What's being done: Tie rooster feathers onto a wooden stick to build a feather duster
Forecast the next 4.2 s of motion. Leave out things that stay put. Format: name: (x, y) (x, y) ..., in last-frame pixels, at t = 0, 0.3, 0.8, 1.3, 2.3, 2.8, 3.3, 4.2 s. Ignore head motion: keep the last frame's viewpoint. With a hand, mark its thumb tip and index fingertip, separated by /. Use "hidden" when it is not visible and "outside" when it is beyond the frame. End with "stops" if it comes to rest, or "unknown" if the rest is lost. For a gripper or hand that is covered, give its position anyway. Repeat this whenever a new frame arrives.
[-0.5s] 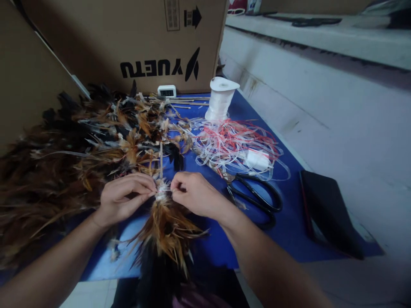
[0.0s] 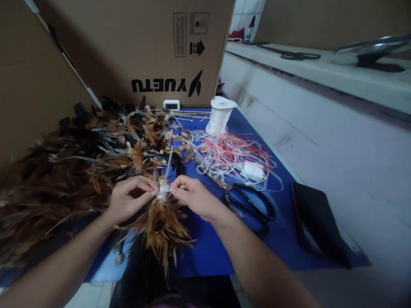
feather duster on wooden stick: (161, 228) (158, 227) (181, 230) (144, 194) (63, 118) (52, 116) (123, 134) outside
small brown feather tuft: (120, 252) (120, 252) (120, 252) (120, 252) (120, 252) (117, 234) (145, 187) (125, 218)
left hand: (156, 194)/(154, 194) (155, 195)/(163, 192) (153, 200)/(164, 198) unknown
right hand: (173, 193)/(173, 193) (170, 192)/(172, 192) (163, 199)/(167, 197) (164, 182)/(164, 177) (126, 242)/(124, 228) (133, 234)/(131, 237) (157, 178)/(166, 178) (146, 204)/(141, 198)

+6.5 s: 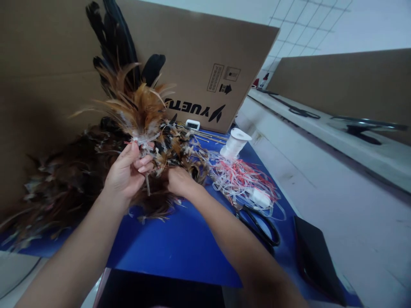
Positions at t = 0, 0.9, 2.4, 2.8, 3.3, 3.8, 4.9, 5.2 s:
feather duster on wooden stick: (138, 110) (178, 141) (201, 162) (202, 161) (203, 162) (189, 141) (184, 147) (194, 155)
small brown feather tuft: hidden hidden hidden hidden hidden hidden (205, 177) (195, 179)
left hand: (140, 142)/(140, 144) (175, 168)/(175, 166) (192, 181)/(192, 192) (194, 183)/(194, 187) (193, 184)/(199, 195) (182, 172)/(178, 181) (177, 168)/(175, 177) (184, 175)/(185, 184)
right hand: (166, 183)/(163, 183) (203, 183)/(204, 180) (216, 170)/(210, 175) (201, 176)/(197, 178) (201, 177)/(202, 177) (206, 173)/(203, 170) (208, 177)/(207, 172) (207, 180)/(196, 178)

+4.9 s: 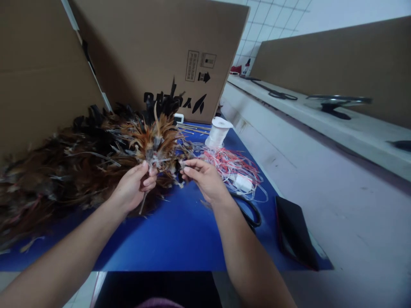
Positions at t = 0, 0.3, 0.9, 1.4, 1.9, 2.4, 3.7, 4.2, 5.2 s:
feather duster on wooden stick: (156, 141) (169, 148) (177, 154) (177, 153) (163, 145) (168, 145) (170, 153) (177, 151) (172, 154)
small brown feather tuft: (181, 169) (169, 172) hidden hidden hidden hidden hidden hidden hidden
left hand: (152, 163)/(151, 172) (161, 170)/(163, 179) (169, 176)/(172, 187) (168, 176)/(167, 185) (159, 168)/(159, 179) (164, 172)/(164, 176) unknown
right hand: (184, 169)/(184, 164) (181, 172)/(171, 171) (176, 180)/(170, 179) (176, 175)/(175, 167) (168, 177)/(167, 178) (163, 177)/(163, 179) (164, 175)/(168, 178) (169, 171)/(172, 176) (169, 174)/(173, 180)

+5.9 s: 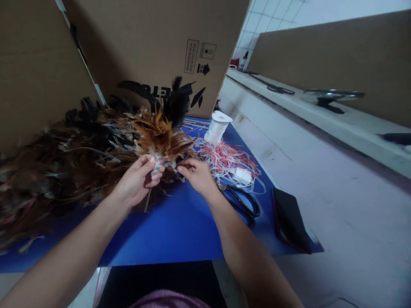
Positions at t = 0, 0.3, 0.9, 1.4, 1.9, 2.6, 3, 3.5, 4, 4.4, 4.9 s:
feather duster on wooden stick: (161, 137) (147, 132) (157, 142) (162, 145) (166, 144) (170, 144) (163, 139) (125, 117) (124, 119) (124, 120) (160, 137)
small brown feather tuft: hidden hidden hidden hidden hidden hidden hidden hidden (162, 204) (158, 201) (162, 176)
left hand: (160, 161)/(153, 163) (150, 155)/(144, 159) (160, 161)/(156, 166) (164, 163)/(160, 167) (166, 164)/(161, 168) (167, 167)/(162, 170) (161, 162)/(155, 164) (128, 145)/(120, 153) unknown
right hand: (177, 167)/(177, 167) (178, 178)/(178, 179) (174, 164)/(177, 167) (164, 167)/(169, 171) (167, 170)/(171, 173) (166, 172)/(174, 170) (170, 167)/(177, 164) (142, 210)/(139, 198) (166, 191)/(165, 195) (163, 203)/(164, 200) (175, 178)/(166, 179)

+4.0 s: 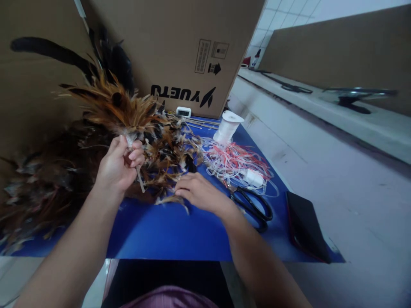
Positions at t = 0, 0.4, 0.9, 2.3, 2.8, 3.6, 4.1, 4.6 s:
feather duster on wooden stick: (140, 117) (139, 118) (172, 136) (193, 144) (166, 133) (131, 109) (127, 107) (158, 126)
small brown feather tuft: (172, 201) (168, 198) (175, 173) hidden hidden hidden hidden hidden
right hand: (176, 189)/(175, 193) (173, 201)/(173, 198) (187, 176)/(177, 176) (188, 168)/(188, 160) (186, 167)/(183, 169) (174, 180)/(170, 180) (154, 183)/(153, 184) (187, 168)/(189, 166)

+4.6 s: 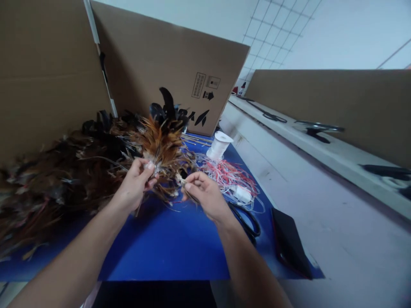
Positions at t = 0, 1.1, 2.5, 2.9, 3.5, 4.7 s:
feather duster on wooden stick: (161, 144) (183, 159) (179, 156) (182, 158) (180, 154) (173, 154)
small brown feather tuft: (184, 185) (167, 169) hidden hidden hidden hidden
left hand: (157, 165)/(151, 165) (176, 189)/(171, 186) (168, 181)/(173, 172) (172, 185)/(173, 167) (168, 175)/(165, 163) (171, 176)/(172, 184)
right hand: (185, 184)/(186, 182) (173, 180)/(174, 182) unknown

